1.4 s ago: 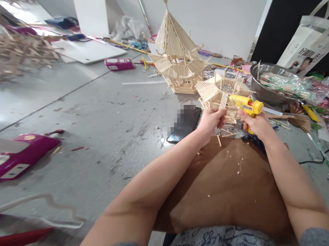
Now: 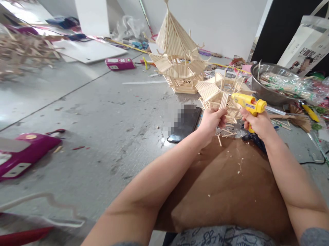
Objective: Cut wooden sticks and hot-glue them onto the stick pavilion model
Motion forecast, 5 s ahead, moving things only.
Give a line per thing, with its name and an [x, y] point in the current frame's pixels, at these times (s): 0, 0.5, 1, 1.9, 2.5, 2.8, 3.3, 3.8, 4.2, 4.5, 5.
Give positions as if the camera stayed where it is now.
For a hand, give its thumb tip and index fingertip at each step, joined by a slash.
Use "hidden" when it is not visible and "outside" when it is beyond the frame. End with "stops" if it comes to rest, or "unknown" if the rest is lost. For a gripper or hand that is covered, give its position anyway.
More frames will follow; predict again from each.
yellow hot glue gun: [250, 105] [249, 105] [248, 106] [251, 106] [278, 96] [283, 96] [280, 96] [279, 96] [279, 97] [277, 98] [251, 105]
left hand: [227, 108]/[225, 115] [227, 108]/[225, 115] [227, 108]/[226, 114] [228, 110]/[223, 116] [217, 129]/[219, 131] [222, 131]/[221, 134] [218, 127]/[219, 128] stops
right hand: [240, 110]/[242, 113] [240, 109]/[241, 114] [240, 112]/[240, 115] [241, 110]/[243, 114] [267, 101]/[267, 107] [270, 102]/[268, 105] [268, 102]/[268, 108] [267, 102]/[267, 108] [267, 103]/[268, 108] [264, 103]/[264, 108] [243, 112]/[245, 116]

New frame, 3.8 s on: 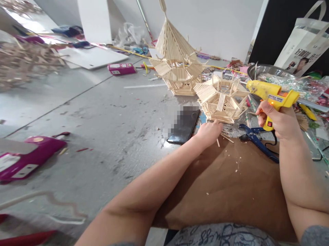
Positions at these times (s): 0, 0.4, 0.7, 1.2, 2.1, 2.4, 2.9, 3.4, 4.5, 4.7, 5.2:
yellow hot glue gun: [271, 96] [271, 96] [269, 97] [247, 105] [245, 105] [245, 106] [246, 105] [247, 105] [264, 104] stops
left hand: [215, 130]/[218, 130] [218, 129]/[220, 129] [217, 129]/[219, 130] [216, 129]/[219, 129] [216, 128]/[219, 128] [217, 128]/[219, 128] [217, 128]/[219, 128] [216, 128]/[218, 126] [220, 117]/[221, 118] [220, 116]/[221, 117] [220, 117]/[223, 117]
right hand: [260, 101]/[261, 107] [260, 102]/[261, 108] [257, 103]/[258, 107] [239, 112]/[242, 116] [237, 110]/[240, 116] [237, 110]/[239, 115] [237, 110]/[240, 113] [238, 109]/[240, 114] [257, 112]/[260, 117] [256, 114]/[259, 118] [253, 114]/[257, 118]

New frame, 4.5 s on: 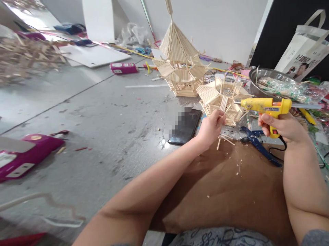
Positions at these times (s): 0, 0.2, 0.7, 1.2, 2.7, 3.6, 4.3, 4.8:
right hand: [260, 116]/[262, 120] [259, 117]/[261, 121] [256, 117]/[260, 122] [255, 118]/[259, 123] [254, 118]/[257, 122] [254, 118]/[255, 121] [253, 119]/[254, 121] [252, 120]/[254, 121]

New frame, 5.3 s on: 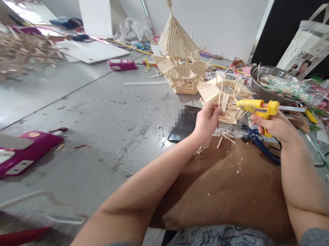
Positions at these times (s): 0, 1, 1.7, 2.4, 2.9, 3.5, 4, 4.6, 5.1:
yellow hot glue gun: [259, 109] [249, 112] [249, 112] [263, 105] [258, 106] [254, 107] [251, 107] stops
short wooden stick: [220, 100] [218, 98] [218, 98] [228, 107] [229, 104] stops
left hand: [221, 109]/[221, 110] [219, 105]/[217, 115] [218, 106]/[218, 115] [230, 115]/[226, 121] [230, 112]/[226, 117] [229, 111]/[225, 117] stops
right hand: [252, 119]/[253, 121] [240, 119]/[247, 127] [240, 120]/[248, 128] [253, 114]/[256, 118] [250, 115]/[250, 117] [245, 114]/[247, 118] [242, 114]/[246, 120] [242, 113]/[246, 121] [240, 114]/[246, 122]

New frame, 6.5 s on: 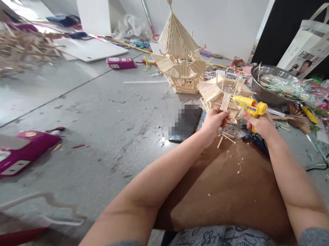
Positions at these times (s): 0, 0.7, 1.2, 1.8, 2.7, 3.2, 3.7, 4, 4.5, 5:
yellow hot glue gun: [250, 107] [252, 106] [251, 105] [251, 106] [265, 102] [278, 99] [281, 99] [282, 99] [279, 99] [259, 104]
left hand: [230, 112]/[226, 114] [230, 112]/[226, 115] [229, 110]/[226, 115] [229, 110]/[226, 115] [226, 113]/[225, 117] [207, 123]/[205, 123] [207, 127]/[207, 125] [210, 131]/[210, 129] [233, 130]/[235, 126] [238, 127]/[241, 125]

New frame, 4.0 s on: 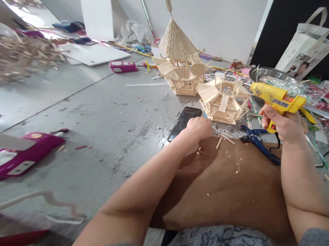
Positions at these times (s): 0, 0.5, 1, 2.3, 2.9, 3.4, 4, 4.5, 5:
yellow hot glue gun: [277, 100] [274, 100] [256, 105] [271, 107] stops
short wooden stick: hidden [237, 120] [240, 119] [231, 108] stops
left hand: [209, 132]/[209, 130] [231, 130]/[233, 127] [236, 128]/[238, 125] [229, 117]/[229, 121] stops
right hand: [263, 108]/[265, 107] [259, 109]/[262, 108] [242, 118]/[246, 116] [260, 119]/[262, 118] [260, 118]/[262, 116] [259, 118]/[263, 115] [258, 119]/[263, 116] [258, 119]/[262, 117] [257, 120]/[262, 119]

